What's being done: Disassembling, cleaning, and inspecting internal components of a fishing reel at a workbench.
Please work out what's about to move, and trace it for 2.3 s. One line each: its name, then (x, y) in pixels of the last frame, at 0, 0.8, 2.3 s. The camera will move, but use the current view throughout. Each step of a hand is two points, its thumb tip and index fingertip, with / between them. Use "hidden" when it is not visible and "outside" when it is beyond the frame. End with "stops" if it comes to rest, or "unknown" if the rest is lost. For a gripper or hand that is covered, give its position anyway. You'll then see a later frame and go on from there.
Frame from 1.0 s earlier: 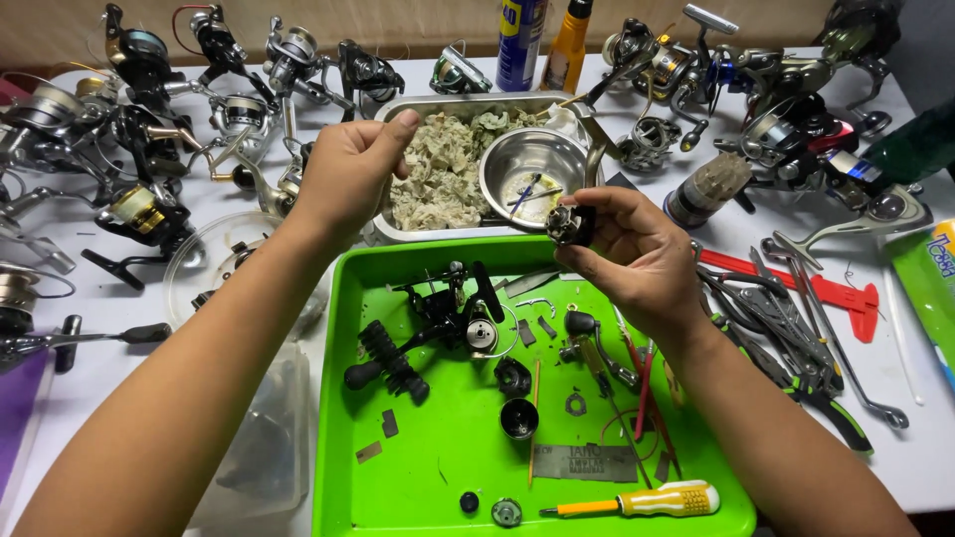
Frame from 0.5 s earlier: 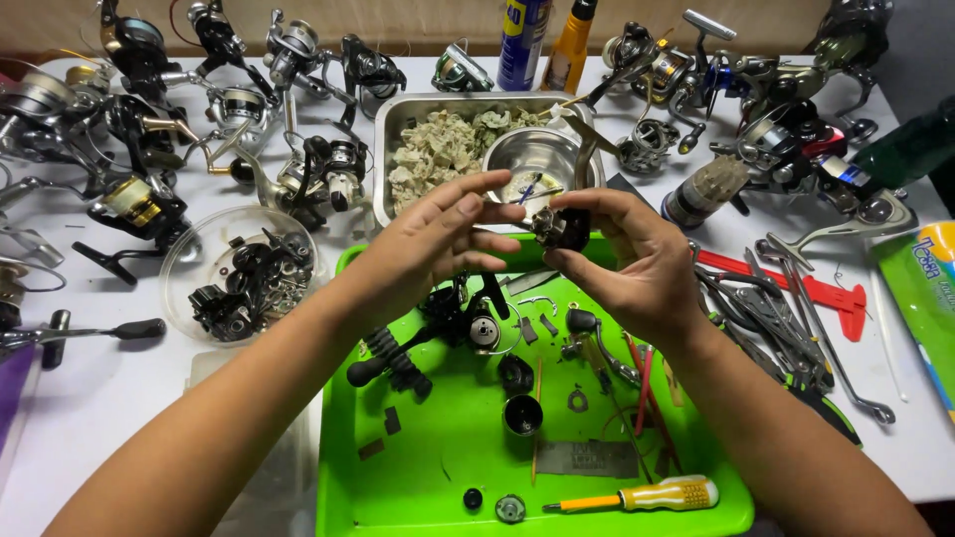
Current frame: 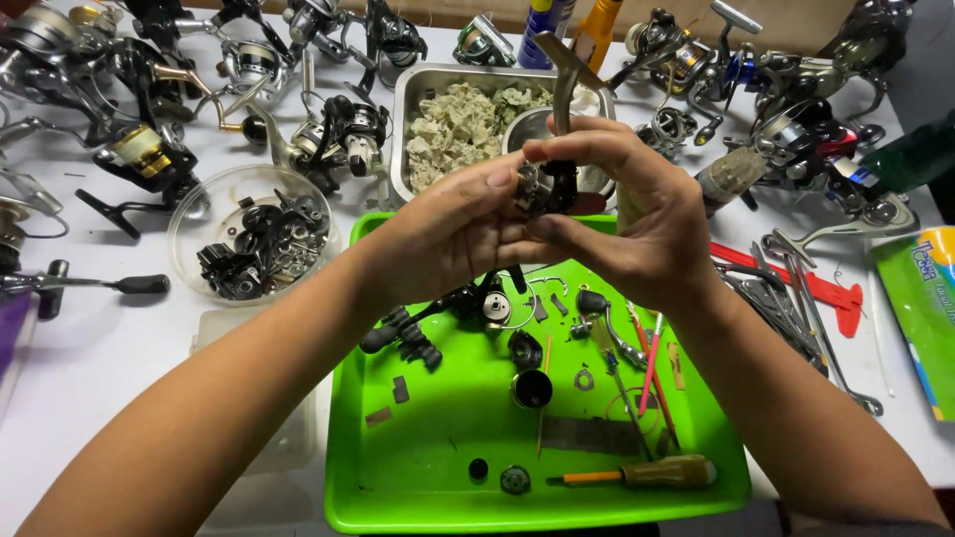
fishing reel body with metal foot: (549, 182) (481, 217) (504, 263)
left hand: (522, 184)/(574, 169) (474, 222)/(497, 178) (511, 312)/(523, 248)
right hand: (538, 226)/(548, 149) (640, 332)/(644, 307) (590, 393)/(594, 371)

